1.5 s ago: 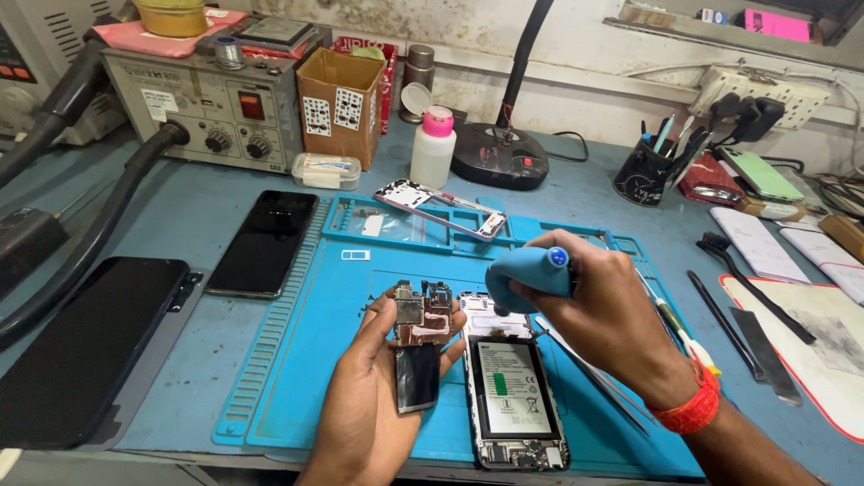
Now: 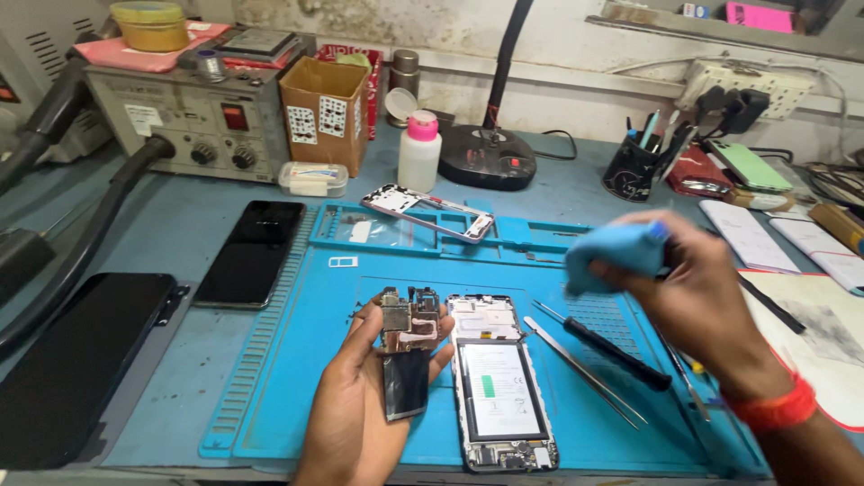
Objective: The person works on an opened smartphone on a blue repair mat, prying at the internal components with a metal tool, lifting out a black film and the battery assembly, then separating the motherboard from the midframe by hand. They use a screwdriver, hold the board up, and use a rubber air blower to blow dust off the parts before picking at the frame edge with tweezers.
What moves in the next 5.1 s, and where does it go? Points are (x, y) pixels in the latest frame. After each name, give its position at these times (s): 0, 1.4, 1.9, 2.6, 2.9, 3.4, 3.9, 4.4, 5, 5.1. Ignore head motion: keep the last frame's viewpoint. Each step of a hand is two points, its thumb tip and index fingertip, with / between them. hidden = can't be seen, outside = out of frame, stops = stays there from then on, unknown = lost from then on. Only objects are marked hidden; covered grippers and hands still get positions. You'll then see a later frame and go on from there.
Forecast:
blue rubber air blower: (614, 254) (563, 230) stops
phone motherboard with black film: (409, 350) (393, 360) (397, 372) (396, 372) (398, 371) (397, 375) (396, 376) (374, 383) stops
metal tweezers: (585, 371) (579, 350) (650, 429) (645, 476) outside (553, 485) outside outside outside outside
left hand: (367, 310)/(397, 300) (424, 387)/(394, 302) (421, 397)/(407, 334) (422, 394)/(405, 334) (425, 394)/(407, 334) (425, 399)/(407, 331) (427, 398)/(408, 336) (540, 453)/(539, 387) (538, 446)/(544, 376) (529, 448)/(533, 375)
right hand: (594, 269)/(605, 226) (585, 367)/(596, 358) (609, 428)/(609, 418) (589, 453)/(591, 440) (579, 469)/(582, 451) outside outside outside outside outside

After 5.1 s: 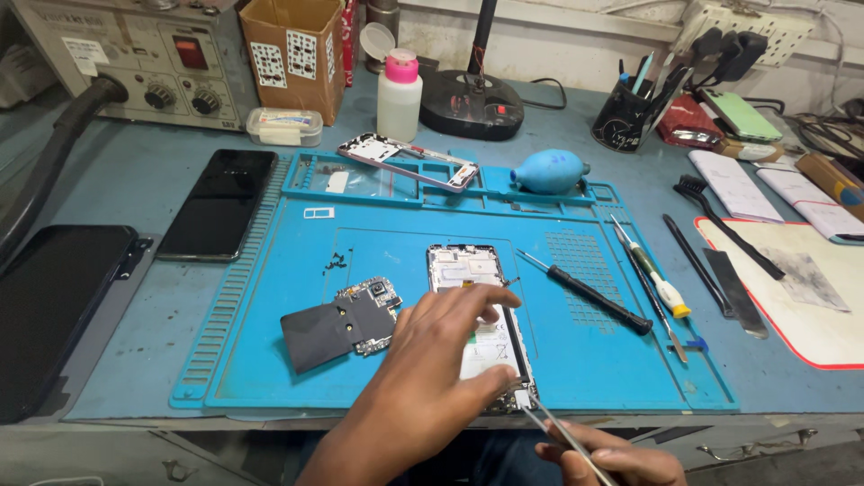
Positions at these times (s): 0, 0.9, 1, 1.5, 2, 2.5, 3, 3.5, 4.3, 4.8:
metal tweezers: (578, 448) (561, 446) (559, 445) (562, 439) (564, 440) (566, 441) (572, 445) (585, 440) (622, 431) (639, 431)
left hand: (504, 378)/(509, 304) (479, 396)/(489, 340) (480, 397)/(489, 341) (483, 398)/(487, 348) (495, 401)/(494, 361) (492, 394)/(498, 367) (490, 394)/(499, 364) (502, 395)/(499, 369) (516, 372)/(512, 360) (518, 367)/(515, 355)
right hand: (579, 454)/(604, 438) (558, 446)/(580, 432) (559, 444)/(578, 428) (562, 439)/(580, 429) (564, 441)/(581, 431) (562, 439)/(581, 430) (567, 437)/(582, 433) (574, 428)/(589, 423) (601, 408)/(612, 403) (595, 398)/(603, 403)

